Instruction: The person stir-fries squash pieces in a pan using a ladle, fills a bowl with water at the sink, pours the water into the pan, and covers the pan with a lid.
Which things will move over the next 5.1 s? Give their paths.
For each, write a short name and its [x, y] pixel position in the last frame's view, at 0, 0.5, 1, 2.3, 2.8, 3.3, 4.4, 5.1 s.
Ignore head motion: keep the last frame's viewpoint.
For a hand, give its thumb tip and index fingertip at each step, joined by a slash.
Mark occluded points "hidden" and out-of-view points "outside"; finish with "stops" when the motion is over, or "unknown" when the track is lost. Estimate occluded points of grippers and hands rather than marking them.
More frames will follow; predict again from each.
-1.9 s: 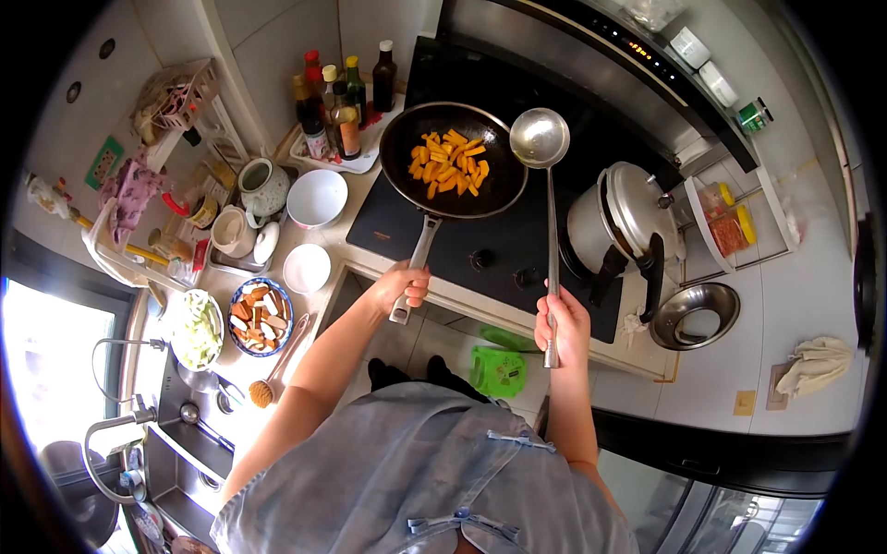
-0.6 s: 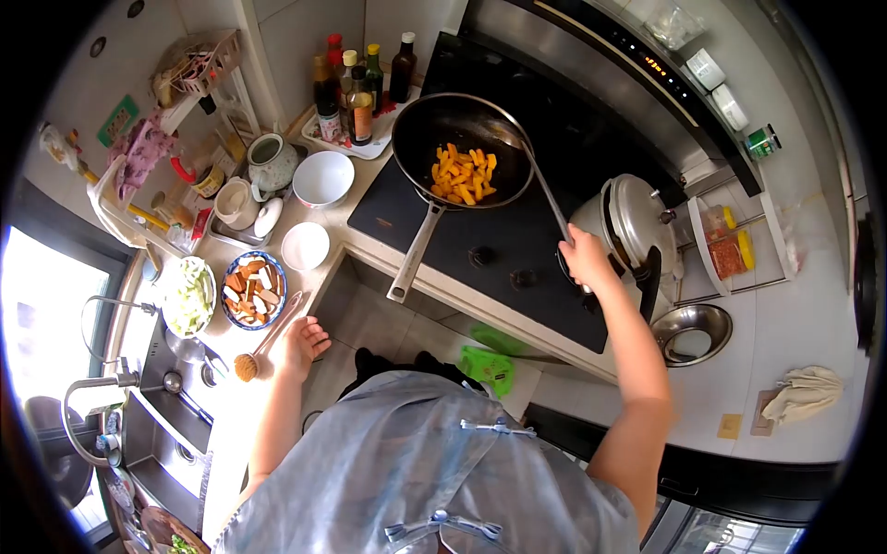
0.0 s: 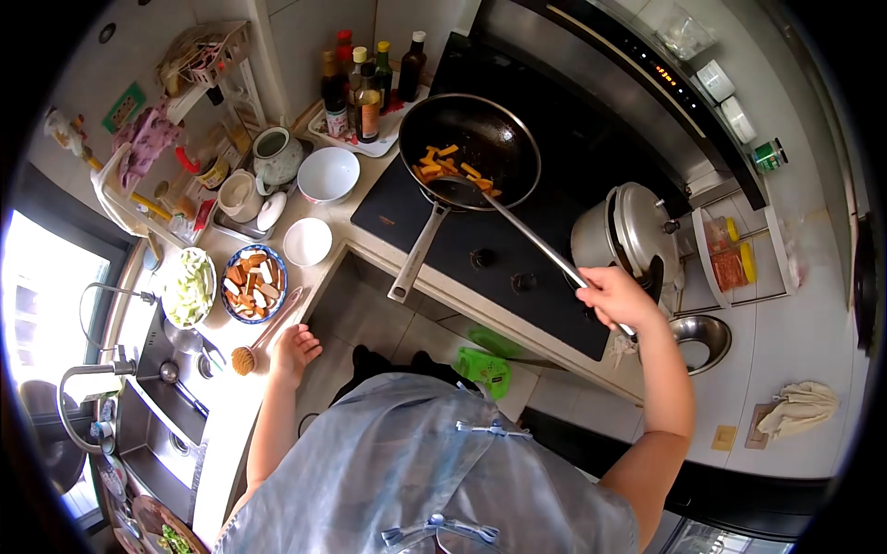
long steel ladle: [524, 230] [505, 194] [526, 199] [551, 202] [522, 225] [533, 202] [546, 206] [512, 204]
orange squash pieces: [449, 166] [465, 155] [462, 163] [475, 181] [457, 170] [467, 154] [473, 176] [457, 178]
right hand: [578, 289]/[585, 294] [512, 231]/[516, 235] [536, 253]/[536, 260] [566, 256]/[568, 266] [578, 289]/[590, 300] [531, 238]/[533, 248] [559, 252]/[564, 263] [545, 258]/[553, 264]

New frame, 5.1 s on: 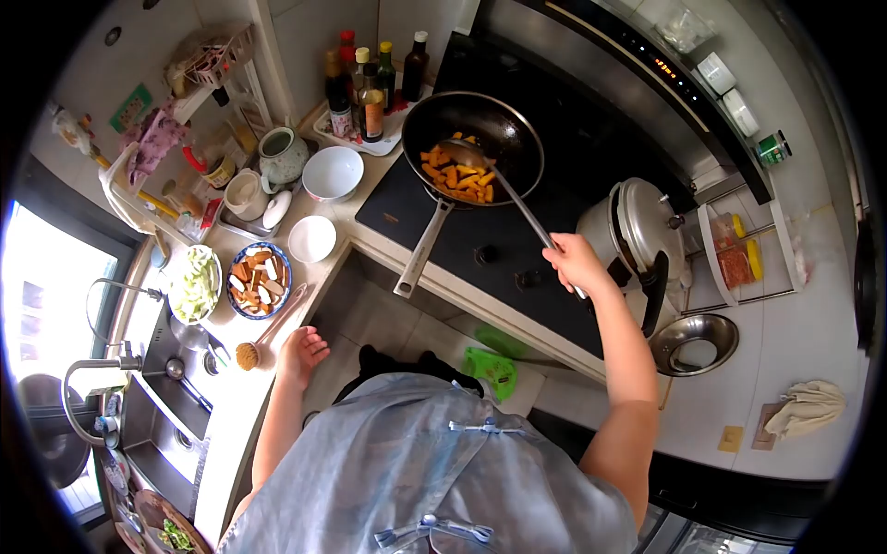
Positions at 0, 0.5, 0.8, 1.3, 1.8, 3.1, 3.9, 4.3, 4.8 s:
long steel ladle: [513, 198] [534, 223] [541, 188] [483, 206] [522, 207] [539, 210] [546, 215] [530, 188] [495, 209]
orange squash pieces: [457, 173] [464, 152] [468, 156] [472, 162] [468, 161] [469, 174] [467, 157] stops
right hand: [546, 252]/[554, 258] [588, 277]/[599, 288] [548, 233]/[553, 242] [523, 267]/[528, 278] [525, 256]/[528, 266] [561, 264]/[568, 274] [594, 264]/[598, 267] [530, 223]/[534, 233] [526, 268]/[526, 275]

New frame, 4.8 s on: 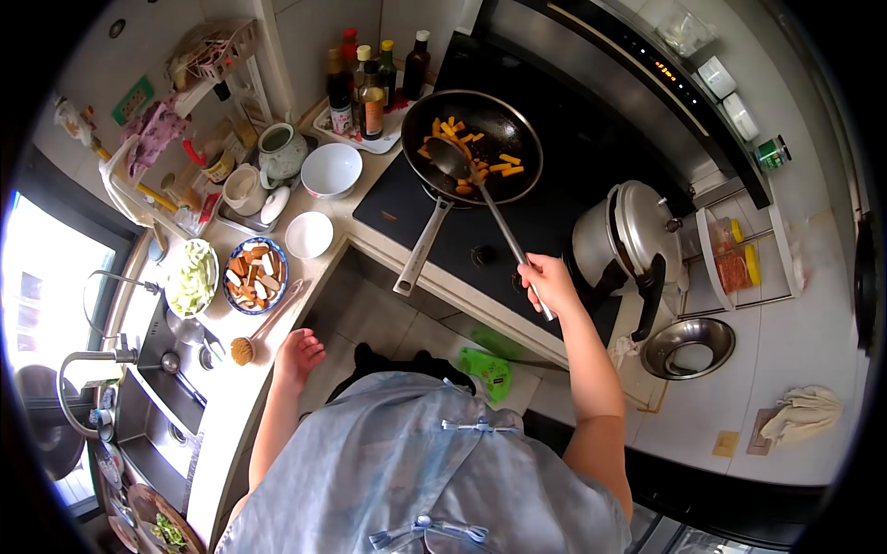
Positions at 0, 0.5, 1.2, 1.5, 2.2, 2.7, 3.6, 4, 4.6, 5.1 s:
long steel ladle: [492, 208] [521, 202] [505, 197] [553, 201] [519, 211] [523, 199] [492, 202] stops
large white bowl: [331, 170] [331, 170] [331, 170] [331, 170] [331, 170] [332, 170] [290, 198] [234, 354] [120, 398] [103, 365]
orange squash pieces: [466, 152] [462, 152] [465, 175] [468, 172] [459, 171] stops
left hand: [300, 331]/[309, 333] [296, 340]/[305, 342] [297, 339]/[305, 341] [302, 332]/[310, 334] [299, 236]/[308, 236] [317, 187]/[317, 191] [268, 236]/[274, 221] [229, 390]/[230, 366] [127, 410]/[135, 398] [110, 375]/[119, 366]
right hand: [521, 267]/[522, 274] [522, 253]/[521, 260] [551, 248]/[549, 225] [565, 256]/[568, 250] [538, 267]/[540, 277] [516, 236]/[526, 229] [491, 276]/[501, 249] [397, 352]/[389, 336] [173, 345]/[168, 325] [142, 315]/[144, 290]

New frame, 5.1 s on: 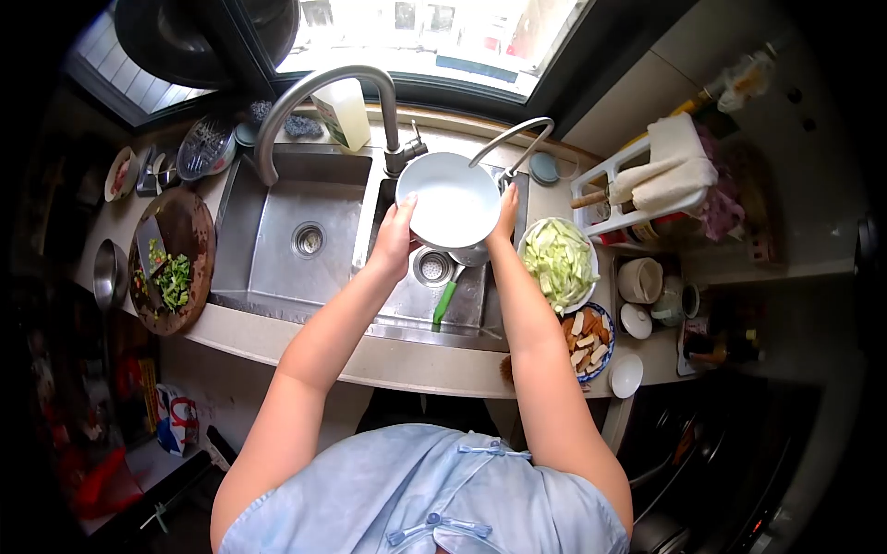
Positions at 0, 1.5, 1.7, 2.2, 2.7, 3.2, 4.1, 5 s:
large white bowl: [448, 201] [444, 210] [445, 209] [452, 208] [461, 206] [467, 208] [467, 205] [453, 207]
left hand: [411, 195]/[423, 199] [420, 193]/[428, 196] [418, 193]/[427, 196] [424, 193]/[432, 194] [426, 195]/[442, 203] [424, 192]/[444, 193] [417, 188]/[436, 188] [410, 196]/[426, 198]
right hand: [482, 192]/[511, 181] [496, 371]/[499, 352] [497, 371]/[499, 352] [502, 377]/[504, 355] [506, 375]/[508, 356] [509, 391]/[511, 395] [509, 395]/[515, 403] [541, 241]/[545, 237]

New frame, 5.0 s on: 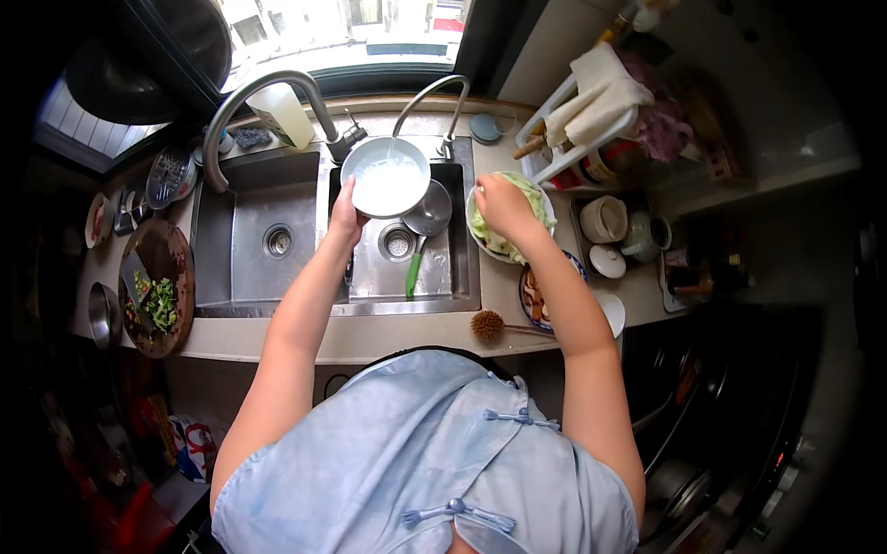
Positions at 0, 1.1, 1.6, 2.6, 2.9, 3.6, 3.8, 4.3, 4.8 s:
large white bowl: [385, 177] hidden [388, 184] hidden hidden hidden hidden hidden [395, 197]
right hand: [476, 192]/[481, 188] [427, 162]/[432, 163] [429, 161]/[435, 162] [432, 159]/[436, 162] [433, 160]/[436, 162] [433, 159]/[436, 161] [432, 158]/[436, 161] [435, 157]/[438, 160] [463, 150]/[471, 143]

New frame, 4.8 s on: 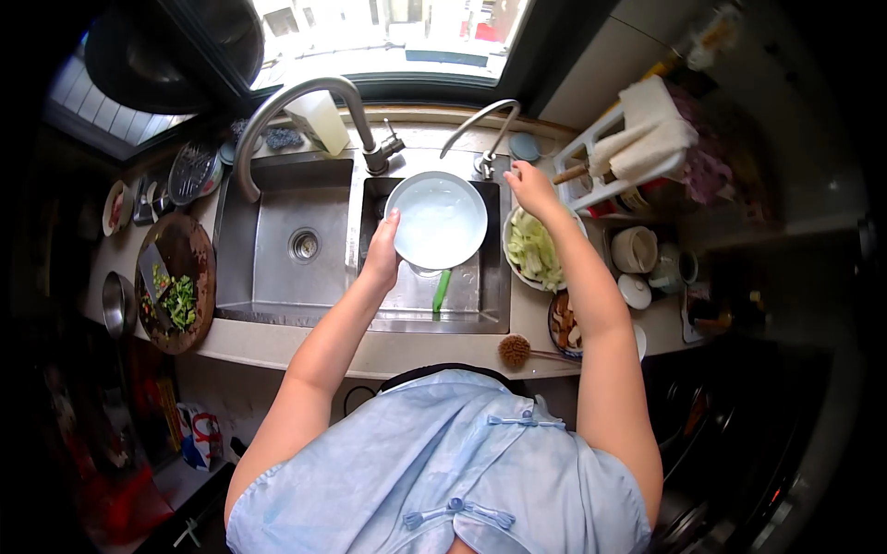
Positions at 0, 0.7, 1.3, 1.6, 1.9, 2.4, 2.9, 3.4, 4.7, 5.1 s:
long steel ladle: hidden [691, 469] [689, 472] [700, 489] [695, 477] [707, 470] [716, 447] [709, 484] [704, 483] [706, 459]
large white bowl: [437, 220] [545, 332] [638, 407] [661, 414] [670, 404] [668, 398] [665, 392] [667, 389] [668, 393] [670, 398]
orange squash pieces: hidden [704, 432] [702, 445] [712, 461] [713, 447] [717, 435] [713, 428] [710, 444] [726, 435] [721, 429]
left hand: [394, 210]/[411, 208] [528, 309]/[535, 299] [638, 406]/[635, 388] [667, 412]/[660, 395] [677, 398]/[670, 384] unknown
right hand: [506, 174]/[514, 166] [660, 496]/[673, 502] [653, 518]/[663, 509] [663, 544]/[671, 533] [660, 531]/[669, 522] [676, 493]/[674, 497] [686, 482]/[683, 484] [678, 520]/[680, 517] [679, 524]/[686, 518] [675, 497]/[683, 492]

